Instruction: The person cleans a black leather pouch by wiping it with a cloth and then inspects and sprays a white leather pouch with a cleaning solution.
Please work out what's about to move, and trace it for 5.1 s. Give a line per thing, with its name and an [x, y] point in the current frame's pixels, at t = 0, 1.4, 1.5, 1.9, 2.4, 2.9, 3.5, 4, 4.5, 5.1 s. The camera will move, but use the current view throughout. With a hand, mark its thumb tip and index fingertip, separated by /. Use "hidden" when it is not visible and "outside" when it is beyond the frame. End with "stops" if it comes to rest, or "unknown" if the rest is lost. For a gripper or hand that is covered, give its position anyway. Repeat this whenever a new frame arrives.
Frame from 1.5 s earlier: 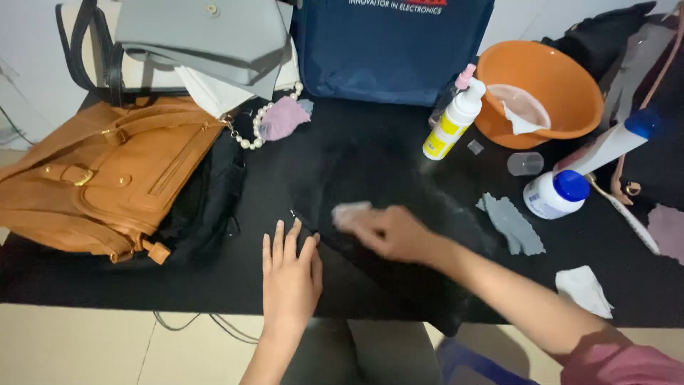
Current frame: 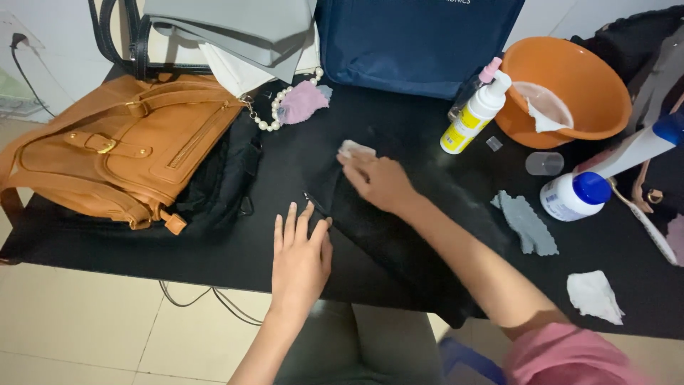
small white wipe: [356, 153] [392, 163] [367, 189] [363, 205] [340, 199] [341, 205] [359, 183] [394, 147] [393, 138] [357, 208]
right hand: [346, 170]/[339, 160] [373, 188]/[373, 172] [354, 220]/[347, 201] [359, 231]/[344, 216] [338, 222]/[322, 213] [343, 227]/[330, 222] [345, 206]/[341, 201] [375, 162]/[383, 166] [378, 151]/[382, 152] [354, 224]/[344, 218]

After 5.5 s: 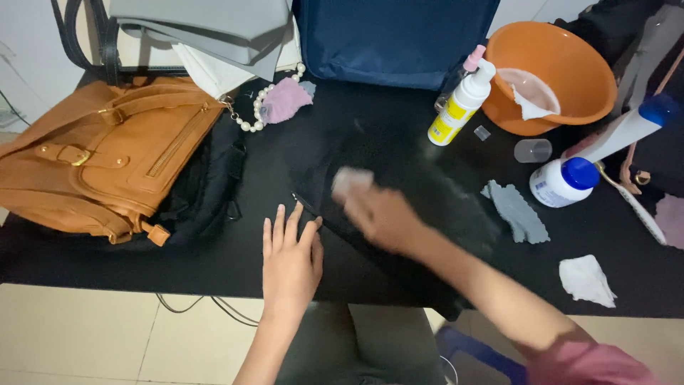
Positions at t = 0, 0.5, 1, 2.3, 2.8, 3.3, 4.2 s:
small white wipe: [352, 181] [368, 144] [311, 180] [349, 214] [395, 139] [375, 161] [323, 160]
right hand: [348, 209]/[345, 197] [356, 160]/[367, 162] [303, 201]/[298, 197] [349, 249]/[332, 230] [375, 156]/[382, 149] [367, 186]/[376, 179] [311, 186]/[309, 177]

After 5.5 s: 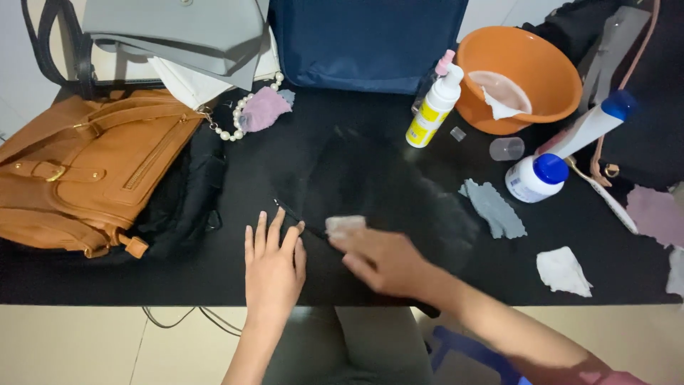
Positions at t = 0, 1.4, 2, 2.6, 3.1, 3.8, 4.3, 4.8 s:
small white wipe: [345, 227] [591, 248] [574, 237] [557, 226] stops
gray-blue cloth: [493, 209] [493, 209] [493, 209] [483, 219] [430, 238] [416, 248] [389, 244] [383, 253]
left hand: [299, 241]/[302, 225] [302, 243]/[305, 227] [302, 244]/[304, 226] [310, 252]/[284, 217] [422, 286]/[423, 264] [414, 284]/[374, 217] [389, 250]/[379, 225] [344, 255]/[373, 252]
right hand: [348, 261]/[331, 243] [598, 225]/[602, 239] [544, 209]/[538, 210] [526, 194]/[491, 190] [437, 226]/[426, 232] [396, 225]/[404, 226] [402, 229]/[398, 215] [418, 241]/[389, 207]

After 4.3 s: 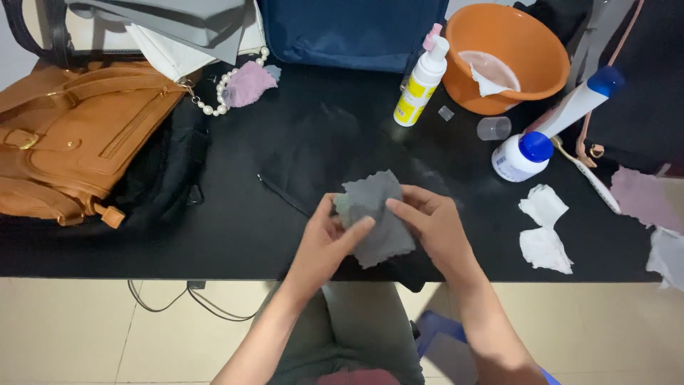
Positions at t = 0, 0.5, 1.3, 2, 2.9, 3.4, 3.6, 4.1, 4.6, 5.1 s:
gray-blue cloth: [374, 217] [367, 225] [259, 165] [263, 164] [273, 164] [296, 185] [311, 194] [354, 187] [270, 168] [324, 101]
left hand: [372, 220]/[363, 198] [327, 226]/[355, 221] [263, 207]/[267, 193] [244, 199]/[250, 191] [238, 187]/[255, 179] [239, 194]/[258, 176] [239, 194]/[258, 176] [264, 206]/[273, 177] [277, 205]/[281, 185] [277, 203]/[279, 180]
right hand: [386, 201]/[383, 188] [400, 210]/[374, 178] [273, 167]/[251, 170] [277, 171]/[262, 170] [287, 165]/[277, 177] [310, 181]/[300, 194] [323, 192]/[312, 204] [359, 187]/[353, 190] [285, 173]/[281, 177] [338, 106]/[330, 102]

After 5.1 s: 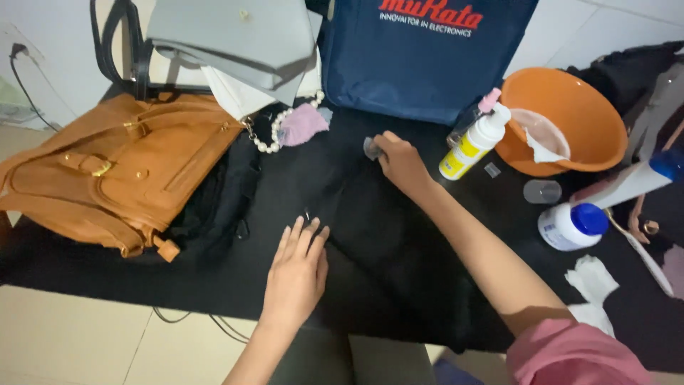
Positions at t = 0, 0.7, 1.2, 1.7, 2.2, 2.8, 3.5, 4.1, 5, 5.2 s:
gray-blue cloth: [372, 148] [381, 154] [359, 186] [404, 161] [363, 237] [372, 223] [347, 217] [324, 193] [411, 275] [370, 238]
left hand: [322, 250]/[327, 228] [340, 266]/[347, 243] stops
right hand: [385, 153]/[378, 150] [389, 163]/[381, 157] [361, 195]/[351, 191] [404, 170]/[402, 165] [367, 253]/[361, 244] [373, 234]/[368, 229] [352, 229]/[345, 223] [329, 202]/[325, 194] [415, 289]/[406, 279] [376, 254]/[367, 245]

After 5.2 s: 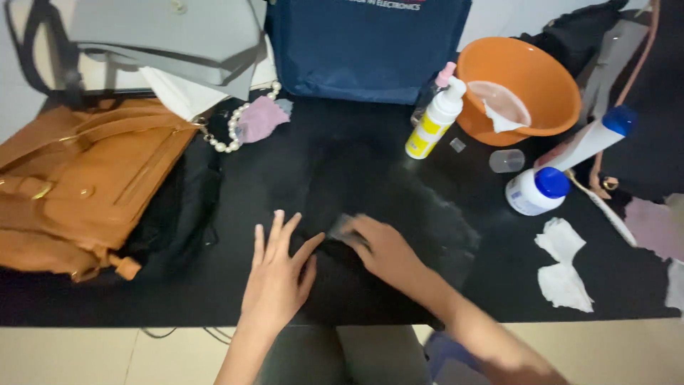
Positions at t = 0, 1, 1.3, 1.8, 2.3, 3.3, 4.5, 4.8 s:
gray-blue cloth: [343, 228] [324, 136] [288, 183] [334, 139] [366, 141] [340, 206] [284, 202] [334, 133]
left hand: [313, 260]/[321, 237] [315, 256]/[322, 232] [316, 254]/[311, 225] [316, 254]/[313, 225] [316, 254]/[316, 229] [317, 253]/[316, 227] [317, 255]/[310, 237] [314, 255]/[313, 233]
right hand: [351, 243]/[341, 235] [330, 144]/[327, 146] [287, 194]/[290, 191] [334, 147]/[338, 144] [368, 144]/[370, 145] [345, 216]/[345, 218] [298, 212]/[297, 211] [337, 140]/[339, 126]

